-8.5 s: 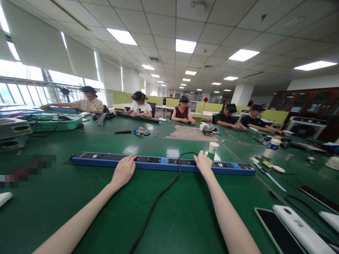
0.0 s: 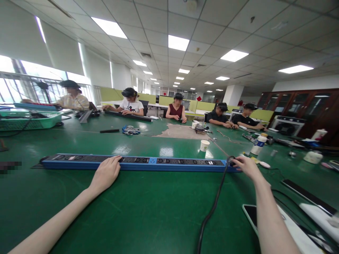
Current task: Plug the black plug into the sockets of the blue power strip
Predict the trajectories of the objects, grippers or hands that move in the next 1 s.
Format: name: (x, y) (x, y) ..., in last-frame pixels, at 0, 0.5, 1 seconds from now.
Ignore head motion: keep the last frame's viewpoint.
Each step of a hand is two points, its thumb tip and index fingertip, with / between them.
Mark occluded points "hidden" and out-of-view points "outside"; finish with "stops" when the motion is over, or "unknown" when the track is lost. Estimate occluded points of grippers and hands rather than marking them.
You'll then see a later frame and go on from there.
black plug with power cord: (233, 162) (244, 157) (236, 161)
right hand: (233, 160)/(232, 161) (242, 159)/(244, 165) (236, 157)/(240, 159)

